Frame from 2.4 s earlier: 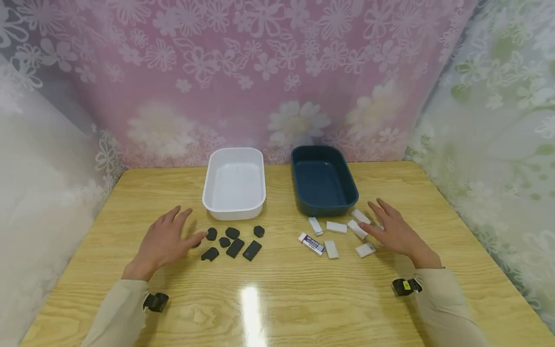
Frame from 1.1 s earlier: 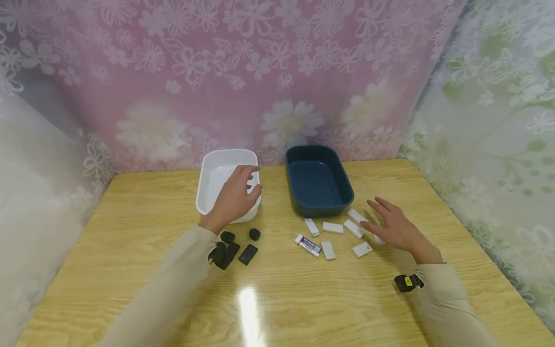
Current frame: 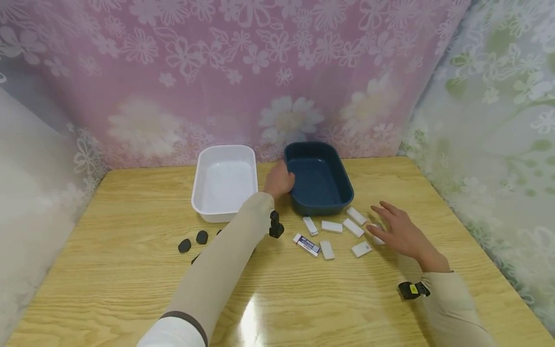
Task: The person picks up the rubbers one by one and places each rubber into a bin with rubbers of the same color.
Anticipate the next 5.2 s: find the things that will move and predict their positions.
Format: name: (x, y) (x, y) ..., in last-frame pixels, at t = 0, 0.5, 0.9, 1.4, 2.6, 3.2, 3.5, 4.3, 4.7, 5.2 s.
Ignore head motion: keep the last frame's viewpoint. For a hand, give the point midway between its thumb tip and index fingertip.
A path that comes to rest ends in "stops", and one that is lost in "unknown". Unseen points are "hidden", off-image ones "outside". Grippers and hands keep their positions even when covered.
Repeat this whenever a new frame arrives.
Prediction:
white eraser: (377, 239) (376, 233) (376, 230) (376, 227) (317, 199) (316, 204) stops
right hand: (375, 217) (381, 223) (381, 235) (383, 233) (326, 199) (326, 204) (325, 203) (364, 200) (365, 213) (362, 218)

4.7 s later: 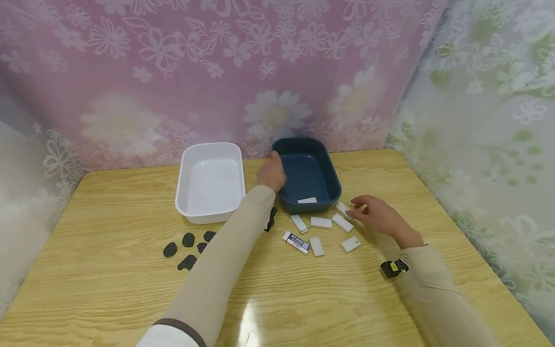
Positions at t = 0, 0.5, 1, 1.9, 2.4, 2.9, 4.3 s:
white eraser: (343, 209) (344, 209) (348, 204) (302, 174) (290, 188) (288, 191) (290, 193)
right hand: (355, 208) (352, 214) (357, 208) (313, 180) (300, 193) (298, 194) (352, 204)

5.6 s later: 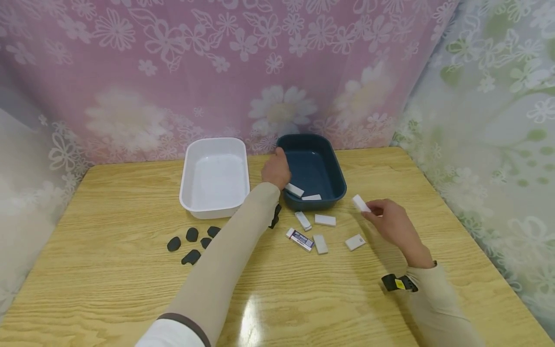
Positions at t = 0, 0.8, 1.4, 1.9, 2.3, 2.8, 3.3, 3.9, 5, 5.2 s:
white eraser: (361, 204) (322, 170) (303, 180) (301, 187) stops
white eraser: (355, 242) (355, 242) (355, 242) (355, 242) (355, 242) (355, 242) (354, 242) (350, 240) (318, 179) (316, 180)
right hand: (369, 209) (333, 176) (314, 183) (312, 188) (317, 179) (353, 207) (356, 243) (353, 240) (323, 179) (321, 181)

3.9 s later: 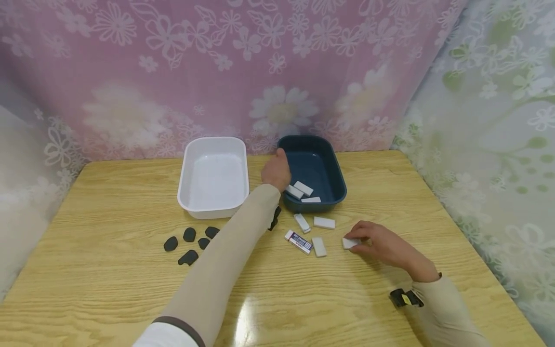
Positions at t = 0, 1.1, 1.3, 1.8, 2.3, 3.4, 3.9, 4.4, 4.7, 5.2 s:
white eraser: (350, 243) (319, 181) (317, 182) (315, 187) stops
white eraser: (324, 223) (324, 223) (324, 223) (324, 223) (324, 223) (324, 222) (327, 227) (327, 178) (316, 172) (316, 178)
right hand: (353, 243) (324, 181) (322, 183) (323, 188) (323, 184) (329, 222) (333, 226) (334, 181) (323, 175) (325, 178)

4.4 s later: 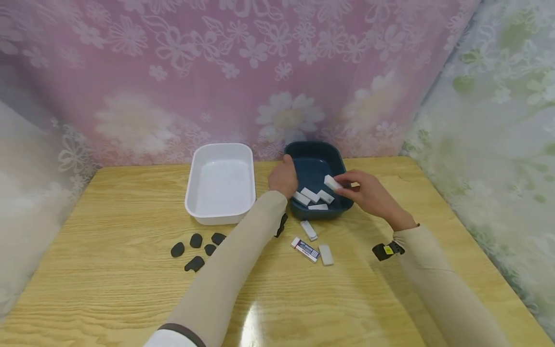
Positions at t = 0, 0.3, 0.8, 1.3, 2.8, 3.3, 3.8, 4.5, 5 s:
white eraser: (333, 184) (322, 178) (323, 184) stops
white eraser: (326, 254) (326, 254) (326, 254) (326, 254) (326, 254) (327, 252) (328, 211) (311, 175) (311, 177)
right hand: (340, 187) (330, 181) (332, 184) (332, 187) (326, 254) (329, 253) (331, 212) (316, 176) (317, 176)

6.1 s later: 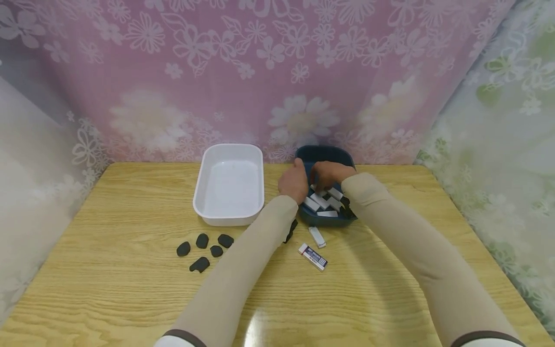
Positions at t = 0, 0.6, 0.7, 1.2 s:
right hand: (320, 188) (320, 185) (320, 181) (332, 207)

